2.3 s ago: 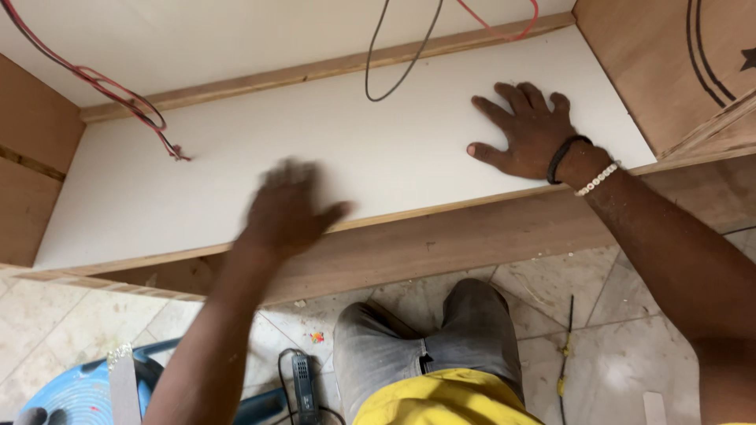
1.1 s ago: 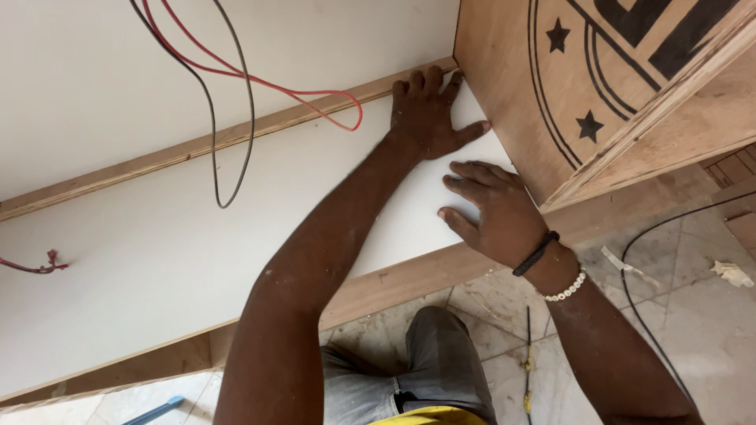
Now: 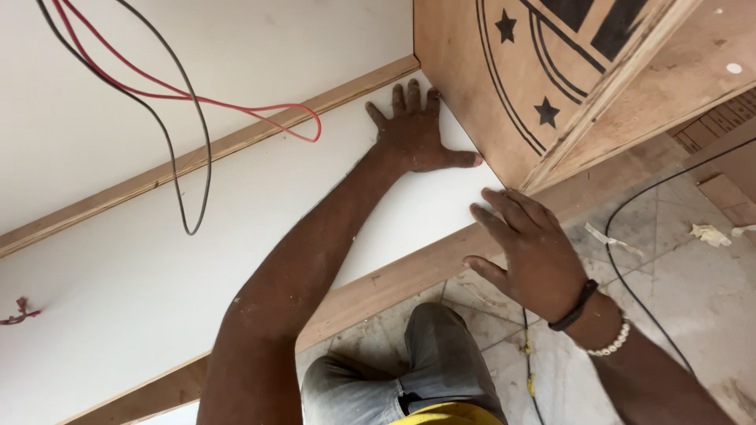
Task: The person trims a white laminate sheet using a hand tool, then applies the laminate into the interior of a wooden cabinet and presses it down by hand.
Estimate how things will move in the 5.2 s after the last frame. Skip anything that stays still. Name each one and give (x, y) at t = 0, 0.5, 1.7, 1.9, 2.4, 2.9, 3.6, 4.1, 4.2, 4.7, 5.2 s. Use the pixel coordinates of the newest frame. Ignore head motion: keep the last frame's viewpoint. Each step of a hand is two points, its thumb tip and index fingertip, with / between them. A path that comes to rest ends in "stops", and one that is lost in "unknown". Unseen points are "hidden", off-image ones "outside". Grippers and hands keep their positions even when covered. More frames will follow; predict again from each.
white laminate sheet: (183, 269) (184, 257) (191, 253) (200, 253) (227, 242) (231, 243) (198, 256) (184, 260) (194, 251) (205, 247) (190, 259)
left hand: (476, 166)/(432, 88) (468, 156)/(449, 108) (409, 99)/(422, 95) (392, 155)/(384, 130) (267, 258)/(229, 200) (287, 340)/(246, 252) (272, 333)/(215, 248) (23, 340)/outside (23, 322)/outside (23, 286)/outside (13, 283)/outside
right hand: (462, 262)/(472, 207) (450, 241)/(460, 178) (431, 165)/(442, 125) (411, 161)/(426, 117) (333, 169)/(340, 118) (292, 191)/(287, 139) (309, 294)/(274, 242) (326, 277)/(304, 228) (334, 271)/(320, 222) (343, 272)/(333, 218) (294, 307)/(262, 248)

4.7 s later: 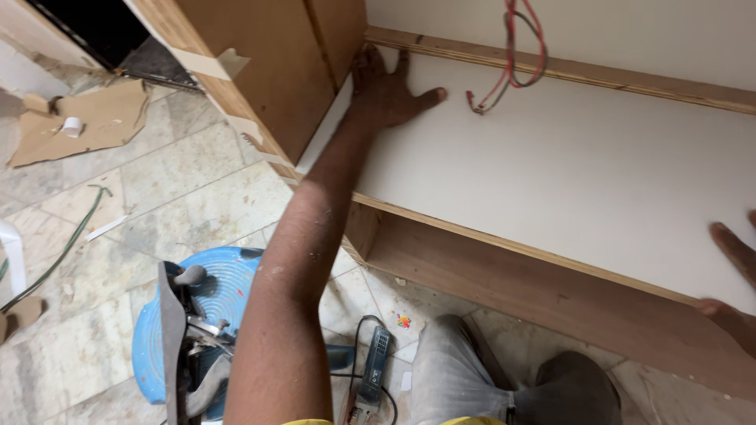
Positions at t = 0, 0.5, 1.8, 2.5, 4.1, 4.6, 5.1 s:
white laminate sheet: (602, 177) (618, 182) (652, 196) (639, 194) (617, 184) (595, 177) (602, 186)
left hand: (445, 97)/(400, 44) (441, 90)/(406, 50) (422, 151)/(367, 105) (656, 319)/(677, 195) (453, 108)/(407, 42) (455, 97)/(392, 41) (457, 88)/(390, 50)
right hand: (687, 300)/(721, 243) (689, 303)/(716, 229) (697, 310)/(718, 235) outside unknown

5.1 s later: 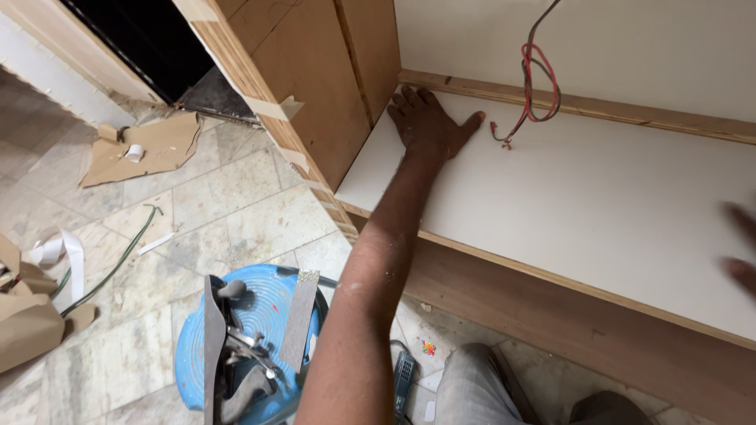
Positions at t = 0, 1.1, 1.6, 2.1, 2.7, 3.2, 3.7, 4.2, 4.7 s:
white laminate sheet: (626, 213) (571, 194) (578, 187) (668, 216) (707, 242) (691, 227) (665, 228) (638, 209) (645, 207)
left hand: (482, 119)/(420, 86) (421, 140)/(403, 112) (428, 140)/(399, 107) (466, 158)/(430, 128) (580, 234)/(507, 165) (591, 222)/(515, 157) stops
right hand: (680, 239)/(681, 191) (417, 112)/(403, 89) (414, 111)/(399, 88) (677, 250)/(679, 208) outside outside outside outside outside

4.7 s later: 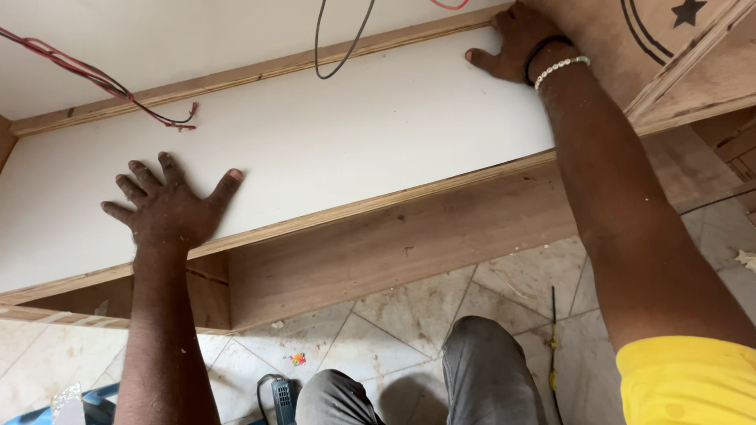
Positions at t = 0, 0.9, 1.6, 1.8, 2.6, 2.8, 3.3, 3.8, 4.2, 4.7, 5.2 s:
white laminate sheet: (295, 144) (317, 143) (339, 137) (340, 141) (304, 153) (307, 151) (310, 145) (332, 142) (323, 139) (316, 155) (370, 151)
left hand: (239, 176)/(161, 155) (240, 175)/(159, 154) (241, 171)/(161, 144) (243, 173)/(154, 144) (135, 128)/(38, 127) (130, 126)/(28, 126) (121, 139)/(37, 130) (239, 208)/(174, 175) (259, 220)/(183, 172) (254, 228)/(197, 169) (253, 235)/(194, 176)
right hand: (472, 58)/(501, 22) (353, 86)/(355, 63) (261, 122)/(250, 91) (188, 141)/(160, 117) (181, 134)/(149, 123) (181, 134)/(148, 123) (176, 133)/(130, 119) (177, 133)/(152, 130) (387, 163)/(376, 121) (458, 144)/(468, 98) (505, 141)/(544, 103)

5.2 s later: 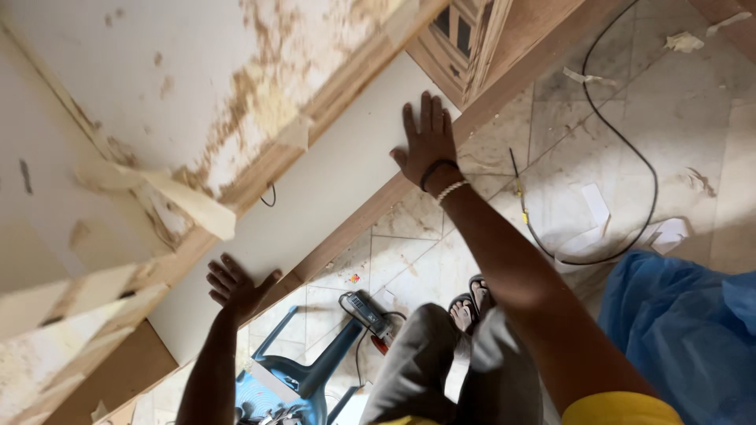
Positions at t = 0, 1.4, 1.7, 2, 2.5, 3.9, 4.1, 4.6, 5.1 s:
white laminate sheet: (313, 207) (276, 257) (276, 257) (276, 257) (276, 257) hidden hidden hidden hidden
left hand: (278, 274)/(221, 255) outside (632, 412)/(625, 371) outside outside outside outside outside outside
right hand: (395, 152)/(411, 106) outside outside outside outside unknown

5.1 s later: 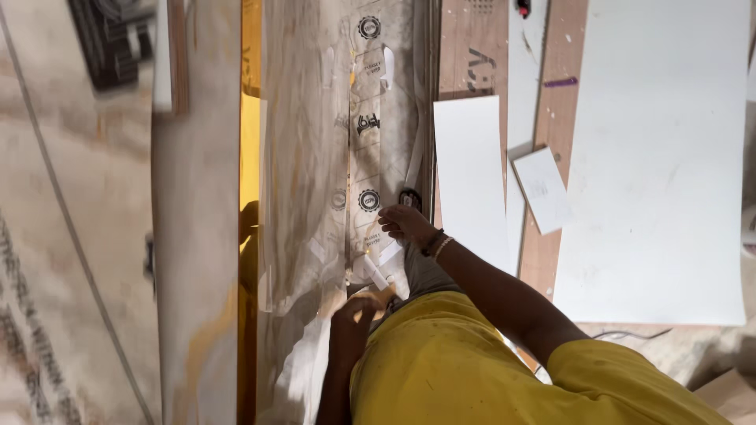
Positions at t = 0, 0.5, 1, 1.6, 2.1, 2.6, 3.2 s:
left hand: (372, 303)/(374, 303) (371, 151)/(366, 159) (437, 78)/(427, 79) (477, 30)/(457, 34) (502, 161)/(497, 158) (529, 245)/(513, 240) (585, 420)/outside
right hand: (385, 212)/(382, 218) (401, 101)/(394, 110) (488, 81)/(479, 84) (530, 130)/(529, 126) (547, 352)/(561, 368) outside outside/(568, 421)

